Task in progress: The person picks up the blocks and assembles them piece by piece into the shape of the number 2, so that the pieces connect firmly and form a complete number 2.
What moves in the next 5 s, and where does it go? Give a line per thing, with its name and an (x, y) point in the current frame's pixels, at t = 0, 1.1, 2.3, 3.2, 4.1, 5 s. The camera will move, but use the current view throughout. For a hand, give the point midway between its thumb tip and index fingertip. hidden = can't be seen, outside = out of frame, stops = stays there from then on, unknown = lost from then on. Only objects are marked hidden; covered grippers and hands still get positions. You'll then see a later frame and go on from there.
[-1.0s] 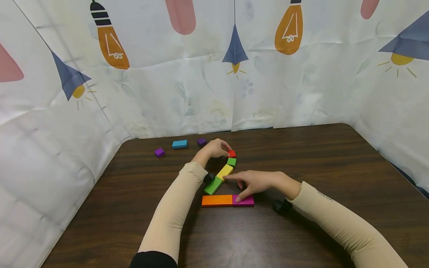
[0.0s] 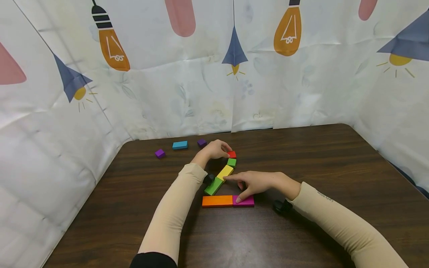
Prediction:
dark purple cube: (202, 143) (202, 143) (202, 143) (202, 142) (212, 143) (221, 143)
left hand: (224, 155) (195, 137) (193, 143) (194, 144) (204, 143) (214, 144)

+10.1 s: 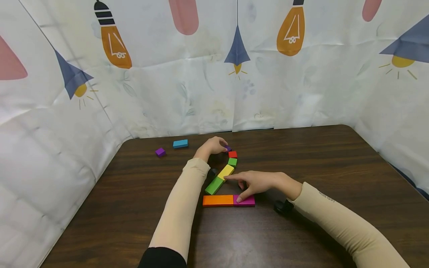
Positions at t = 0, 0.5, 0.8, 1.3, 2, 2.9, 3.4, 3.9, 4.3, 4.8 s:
left hand: (221, 149) (220, 148) (220, 148) (221, 148) (213, 140) (181, 137) (175, 141) stops

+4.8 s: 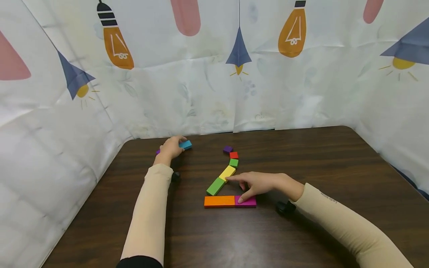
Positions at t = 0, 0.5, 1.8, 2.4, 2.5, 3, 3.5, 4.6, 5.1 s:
light blue rectangular block: (185, 145) (190, 145) (209, 148) (214, 150) stops
left hand: (177, 144) (183, 144) (204, 147) (209, 149) (209, 149) (209, 149) (210, 149) (211, 149) (205, 139)

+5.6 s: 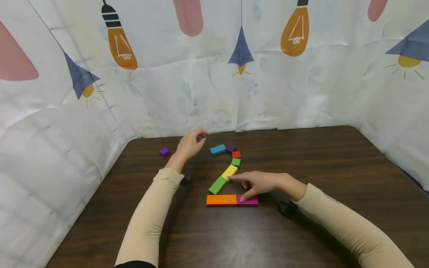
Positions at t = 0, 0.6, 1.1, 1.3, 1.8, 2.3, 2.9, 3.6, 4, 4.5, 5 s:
bright purple cube: (164, 151) (164, 151) (164, 151) (164, 151) (164, 151) (164, 151) (169, 147) (182, 143) (189, 142) (196, 144) (202, 145)
left hand: (200, 137) (171, 137) (155, 143) (153, 146) (156, 151) (156, 151) (161, 147) (176, 144) (181, 143) (189, 145) (196, 146)

